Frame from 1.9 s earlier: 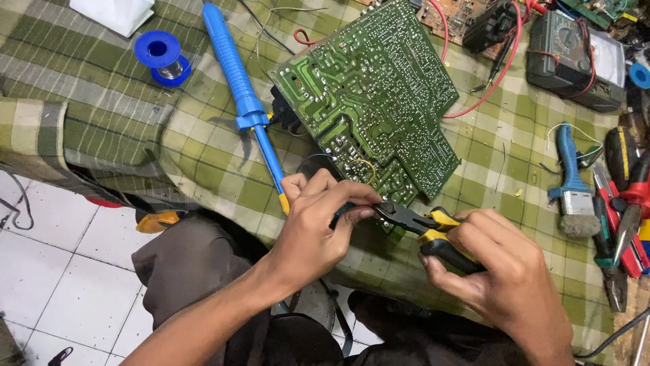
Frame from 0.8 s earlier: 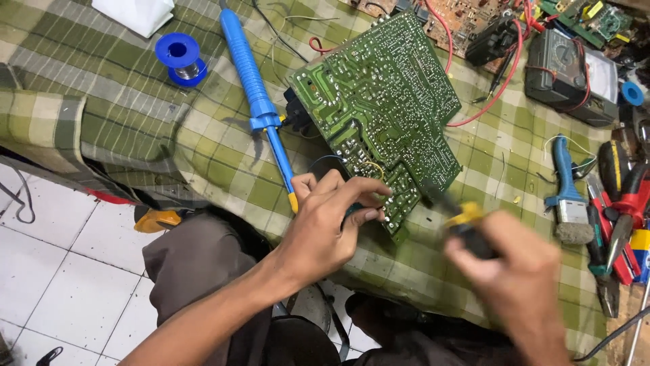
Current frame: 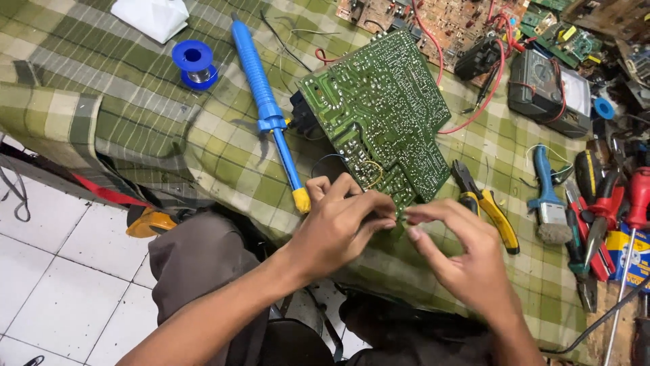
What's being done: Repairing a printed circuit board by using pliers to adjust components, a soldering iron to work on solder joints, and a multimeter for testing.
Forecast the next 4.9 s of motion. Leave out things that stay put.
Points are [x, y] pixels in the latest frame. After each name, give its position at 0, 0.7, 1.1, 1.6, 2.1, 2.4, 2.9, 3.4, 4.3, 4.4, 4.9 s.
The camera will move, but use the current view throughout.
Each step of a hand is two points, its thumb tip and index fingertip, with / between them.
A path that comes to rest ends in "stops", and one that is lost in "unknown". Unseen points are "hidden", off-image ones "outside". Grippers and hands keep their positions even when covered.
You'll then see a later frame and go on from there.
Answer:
left hand: [391, 222]/[390, 211] [384, 222]/[393, 226] [400, 231]/[400, 237] [378, 224]/[395, 225] [390, 227]/[395, 224] [390, 226]/[394, 226] [401, 228]/[385, 235] [393, 222]/[395, 224] [387, 224]/[395, 237] [389, 224]/[395, 237] [382, 223]/[400, 230]
right hand: [410, 233]/[409, 215] [395, 242]/[401, 241] [411, 250]/[408, 246] [449, 226]/[457, 225] [411, 239]/[413, 225] [411, 235]/[415, 224] [408, 224]/[409, 231] [413, 226]/[413, 215] [411, 234]/[412, 246] [410, 235]/[412, 247] [424, 236]/[421, 228]

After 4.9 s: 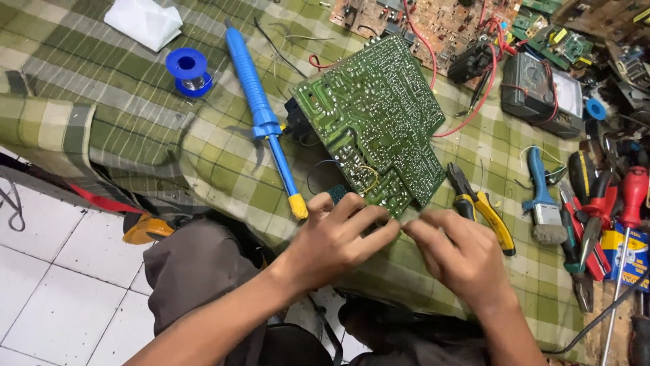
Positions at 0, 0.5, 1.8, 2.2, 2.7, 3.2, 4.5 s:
left hand: [373, 219]/[392, 226] [370, 214]/[389, 222] [375, 213]/[387, 216] [388, 221]/[386, 218] [379, 214]/[388, 215] [382, 214]/[385, 215] [387, 209]/[388, 212]
right hand: [416, 232]/[413, 224] [411, 230]/[409, 222] [407, 224]/[407, 215] [401, 221]/[401, 230] [421, 213]/[406, 210] [407, 222]/[403, 214] [412, 204]/[406, 217]

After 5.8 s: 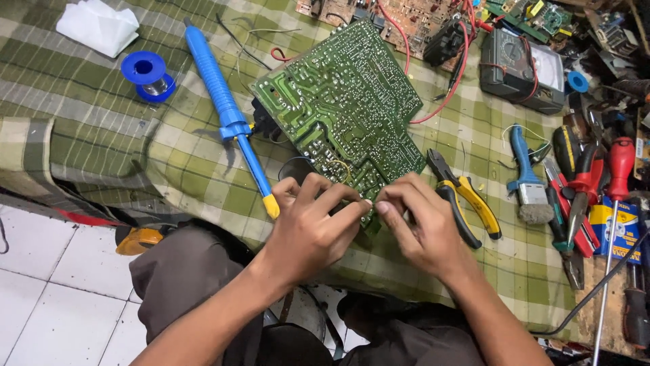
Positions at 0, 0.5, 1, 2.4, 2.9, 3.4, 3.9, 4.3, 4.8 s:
left hand: [357, 204]/[362, 211] [354, 207]/[358, 216] [342, 202]/[353, 211] [352, 216]/[345, 206] [353, 215]/[341, 204] [349, 217]/[344, 206] [342, 212]/[343, 212] stops
right hand: [380, 202]/[376, 200] [380, 201]/[375, 198] [379, 205]/[376, 203] [506, 173]/[510, 172] [592, 168]/[606, 159] [596, 168]/[613, 157] [586, 164]/[597, 156] [574, 163]/[584, 157] [570, 162]/[580, 158]

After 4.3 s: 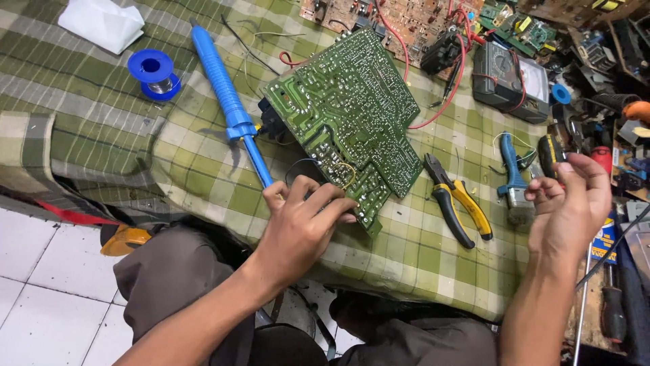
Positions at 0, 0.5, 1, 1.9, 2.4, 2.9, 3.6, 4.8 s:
orange-handled soldering iron: [632, 110] [632, 110] [632, 110] [641, 111] hidden hidden [440, 265] [433, 264]
left hand: [352, 212]/[351, 207] [348, 211]/[352, 211] [359, 212]/[358, 214] [365, 207]/[367, 206] [362, 212]/[360, 201] [358, 209]/[356, 201] [354, 207]/[355, 201] [353, 205]/[354, 201]
right hand: [562, 167]/[571, 162] [558, 167]/[567, 163] [539, 168]/[550, 162] outside outside/[642, 119] unknown

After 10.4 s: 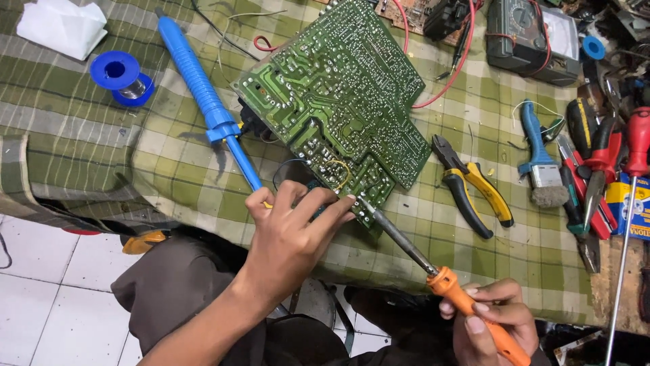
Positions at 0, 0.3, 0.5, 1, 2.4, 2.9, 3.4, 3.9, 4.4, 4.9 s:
orange-handled soldering iron: [442, 281] [446, 280] [443, 281] [494, 283] hidden hidden [573, 301] [565, 285] [454, 279] [443, 271]
left hand: [352, 209]/[349, 201] [352, 209]/[349, 202] [352, 208]/[349, 203] [355, 208]/[351, 202] [364, 199]/[361, 190] [364, 198]/[363, 191] [363, 203]/[356, 197] [354, 210]/[355, 204] [349, 211]/[348, 203] [349, 208]/[347, 199]
right hand: [475, 317]/[478, 314] [478, 318]/[482, 315] [476, 317]/[481, 317] [528, 326]/[535, 323] unknown

